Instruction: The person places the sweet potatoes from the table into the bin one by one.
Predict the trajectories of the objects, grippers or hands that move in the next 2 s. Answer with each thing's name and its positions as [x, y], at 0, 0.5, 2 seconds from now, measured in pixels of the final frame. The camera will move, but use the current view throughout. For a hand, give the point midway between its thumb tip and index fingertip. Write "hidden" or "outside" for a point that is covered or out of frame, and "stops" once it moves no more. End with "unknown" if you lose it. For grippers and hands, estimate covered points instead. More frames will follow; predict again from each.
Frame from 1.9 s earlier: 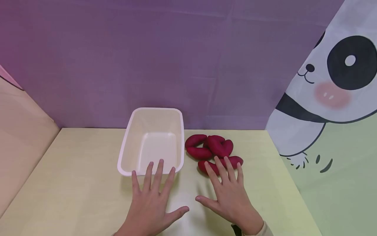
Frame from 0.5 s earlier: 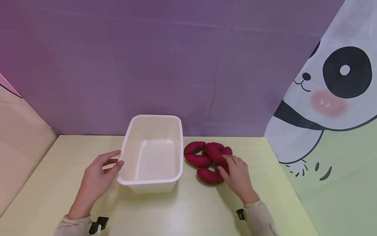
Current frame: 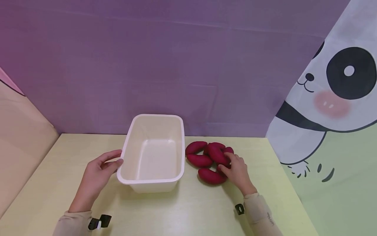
dark red sweet potato: [217, 154] [218, 155] [177, 127]
right hand: [216, 158] [217, 157] [178, 130]

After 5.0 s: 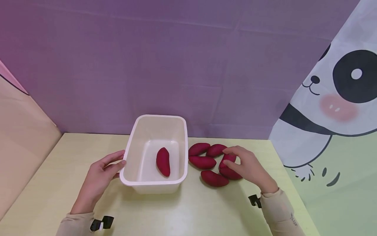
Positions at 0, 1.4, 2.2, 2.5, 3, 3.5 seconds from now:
dark red sweet potato: [232, 172] [233, 172] [233, 163] [228, 152] [198, 134] [168, 126]
right hand: [217, 157] [232, 169] [234, 161] [228, 151] [200, 133] [168, 124]

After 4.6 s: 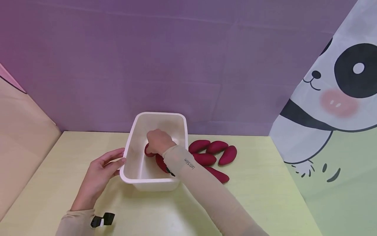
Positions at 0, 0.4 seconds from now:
dark red sweet potato: [150, 150] [146, 166]

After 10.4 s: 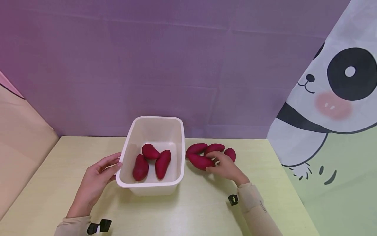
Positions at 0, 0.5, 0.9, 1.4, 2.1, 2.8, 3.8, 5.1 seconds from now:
dark red sweet potato: [201, 162] [202, 153] [198, 138] [168, 121] [148, 144] [147, 145] [159, 145] [159, 145]
right hand: [200, 161] [202, 153] [197, 140] [168, 124] [146, 144] [142, 147] [184, 143] [227, 159]

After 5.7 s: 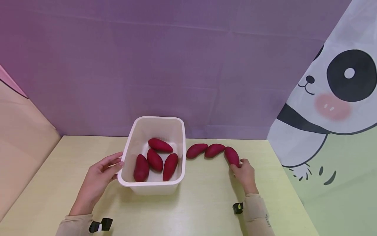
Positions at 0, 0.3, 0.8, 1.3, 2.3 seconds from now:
dark red sweet potato: [232, 157] [234, 156] [229, 150] [219, 137] [166, 112]
right hand: [231, 162] [231, 161] [227, 155] [218, 142] [169, 116]

